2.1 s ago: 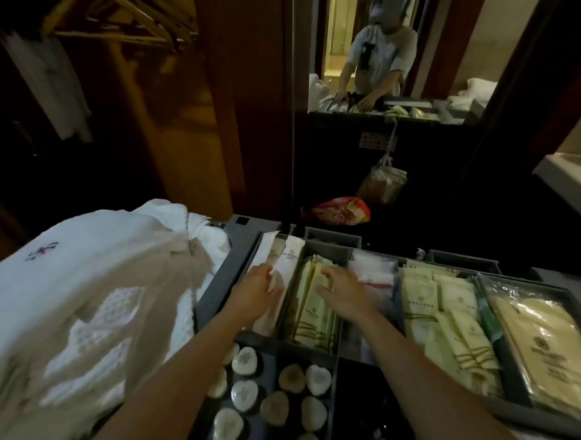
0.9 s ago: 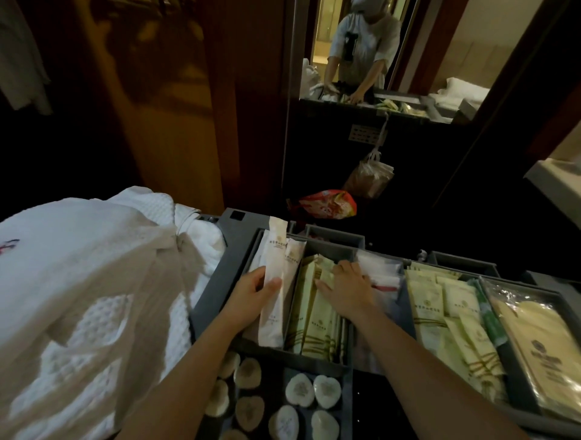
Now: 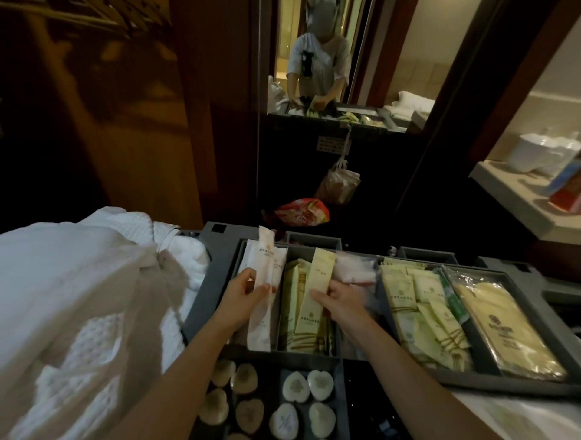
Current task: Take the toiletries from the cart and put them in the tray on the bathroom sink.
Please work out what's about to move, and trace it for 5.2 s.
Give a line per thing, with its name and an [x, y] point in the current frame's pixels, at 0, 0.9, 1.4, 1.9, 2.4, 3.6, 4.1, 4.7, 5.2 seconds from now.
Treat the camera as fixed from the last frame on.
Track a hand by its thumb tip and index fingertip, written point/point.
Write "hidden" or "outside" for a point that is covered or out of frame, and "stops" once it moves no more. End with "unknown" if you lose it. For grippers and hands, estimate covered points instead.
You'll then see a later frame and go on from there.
long white toiletry packet: [261, 289] outside hidden hidden hidden hidden hidden hidden hidden
pale green comb packet: [315, 292] [243, 361] hidden hidden hidden hidden hidden hidden hidden
left hand: [267, 285]/[263, 286] [180, 412]/[188, 417] unknown
right hand: [310, 291]/[309, 285] [226, 338]/[217, 348] unknown

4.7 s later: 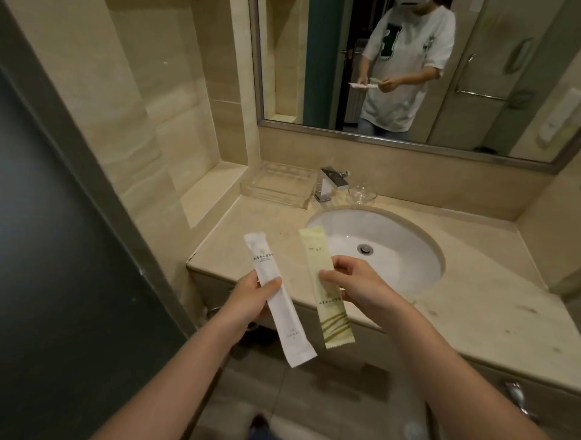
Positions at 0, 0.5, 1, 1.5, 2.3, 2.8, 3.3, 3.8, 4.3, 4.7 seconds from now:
long white toiletry packet: [280, 299] [292, 209] [287, 201] [306, 190] [300, 192] [292, 199] [272, 196] [263, 201] [260, 211] [259, 216]
pale green comb packet: [326, 288] [306, 204] [298, 198] [315, 190] [310, 192] [302, 198] [287, 192] [296, 185] [286, 196] [287, 212]
clear acrylic drawer tray: [279, 186] [279, 186] [279, 186] [279, 186] [271, 201] [265, 212] stops
left hand: [279, 276]/[282, 273] [288, 187]/[297, 192] [294, 190]/[295, 190] [276, 193]/[278, 192] [269, 208]/[269, 210] [261, 220]/[261, 220] [265, 188]/[267, 190] [250, 190]/[251, 189] [247, 206]/[237, 207] [250, 213]/[248, 208]
right hand: [320, 273]/[317, 273] [301, 195]/[300, 192] [292, 192]/[289, 194] [309, 183]/[308, 188] [305, 187]/[303, 190] [296, 192]/[295, 197] [280, 188]/[277, 190] [291, 185]/[288, 178] [280, 207]/[282, 206] [281, 212]/[283, 216]

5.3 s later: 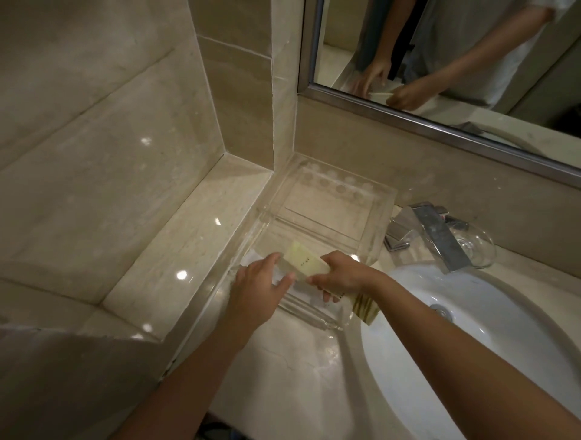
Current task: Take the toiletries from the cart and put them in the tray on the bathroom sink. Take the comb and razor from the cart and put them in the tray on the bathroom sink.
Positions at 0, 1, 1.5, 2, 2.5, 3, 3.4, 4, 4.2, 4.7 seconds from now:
pale green comb packet: [330, 280] [307, 272] [305, 279] [305, 279] hidden hidden hidden hidden hidden hidden
left hand: [290, 270]/[282, 258] [269, 251]/[277, 247] [280, 280]/[283, 282] [227, 426]/[223, 417] unknown
right hand: [306, 278]/[309, 277] [330, 293]/[321, 271] [326, 274]/[321, 269] [281, 371]/[278, 372] outside unknown

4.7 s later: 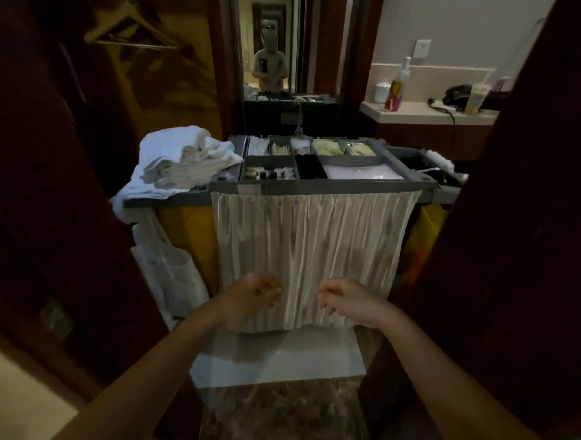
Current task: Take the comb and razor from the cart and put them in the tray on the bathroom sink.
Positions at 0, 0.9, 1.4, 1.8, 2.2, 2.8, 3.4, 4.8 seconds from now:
small sachet with pink nail file: hidden [300, 145] [300, 145] [300, 145] [299, 147] [300, 127] [282, 141] [281, 143]
left hand: [277, 291]/[283, 292] [302, 156]/[305, 159] [288, 140]/[291, 141] [282, 133]/[284, 135] [282, 138]/[285, 139] [294, 130]/[297, 131] [281, 138]/[282, 139] [281, 140]/[282, 141]
right hand: [324, 296]/[319, 303] [324, 159]/[319, 163] [316, 140]/[314, 141] [306, 137]/[306, 139] [299, 148]/[301, 145] [302, 127]/[302, 131] [300, 144]/[299, 143] [301, 149]/[304, 149]

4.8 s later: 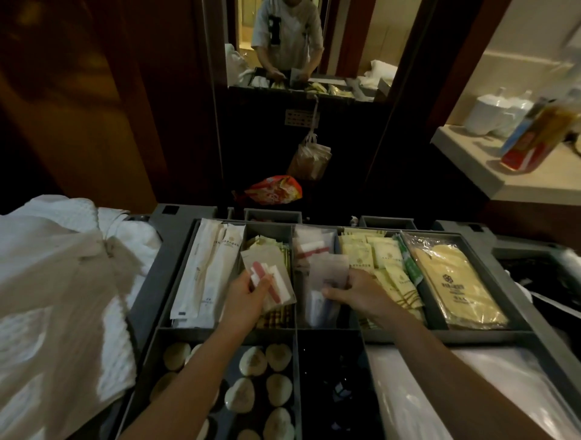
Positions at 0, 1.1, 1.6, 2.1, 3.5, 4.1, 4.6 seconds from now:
small sachet with pink nail file: [268, 277] outside hidden hidden hidden hidden hidden
razor in translucent packet: [325, 290] [167, 389] hidden hidden hidden hidden hidden
left hand: [266, 271]/[270, 267] outside unknown
right hand: [318, 293]/[325, 279] [144, 377]/[133, 383] unknown

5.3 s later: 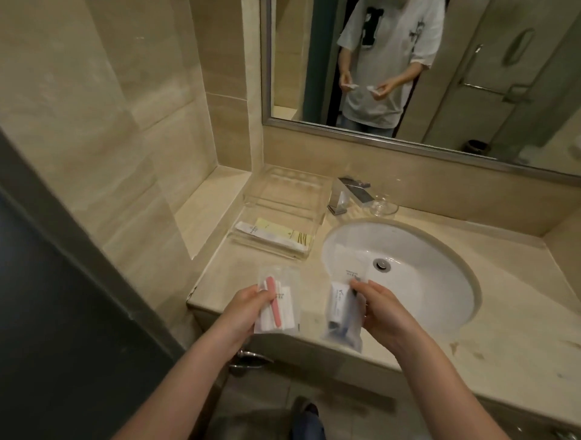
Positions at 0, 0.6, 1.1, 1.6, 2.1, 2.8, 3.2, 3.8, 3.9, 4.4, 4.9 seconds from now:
small sachet with pink nail file: [278, 300] [268, 226] [233, 196] [223, 198] [233, 202] [272, 215] [271, 227] stops
razor in translucent packet: [345, 303] [322, 223] [271, 226] [252, 224] [254, 218] stops
left hand: [273, 290]/[281, 291] [262, 226]/[268, 222] [229, 196]/[229, 193] [219, 196]/[219, 197] [228, 202]/[225, 200] [251, 213]/[254, 206] [255, 225]/[256, 217] [257, 230]/[258, 221] [258, 228]/[260, 220] [263, 235]/[267, 237] [221, 314]/[221, 313]
right hand: [351, 281]/[340, 284] [328, 215]/[323, 211] [275, 217]/[272, 217] [256, 214]/[257, 218] [259, 209]/[265, 214] [279, 218]/[281, 219] [277, 232]/[278, 231] [273, 228]/[283, 229] [280, 227]/[284, 231] [300, 231]/[297, 234] [258, 271]/[257, 280]

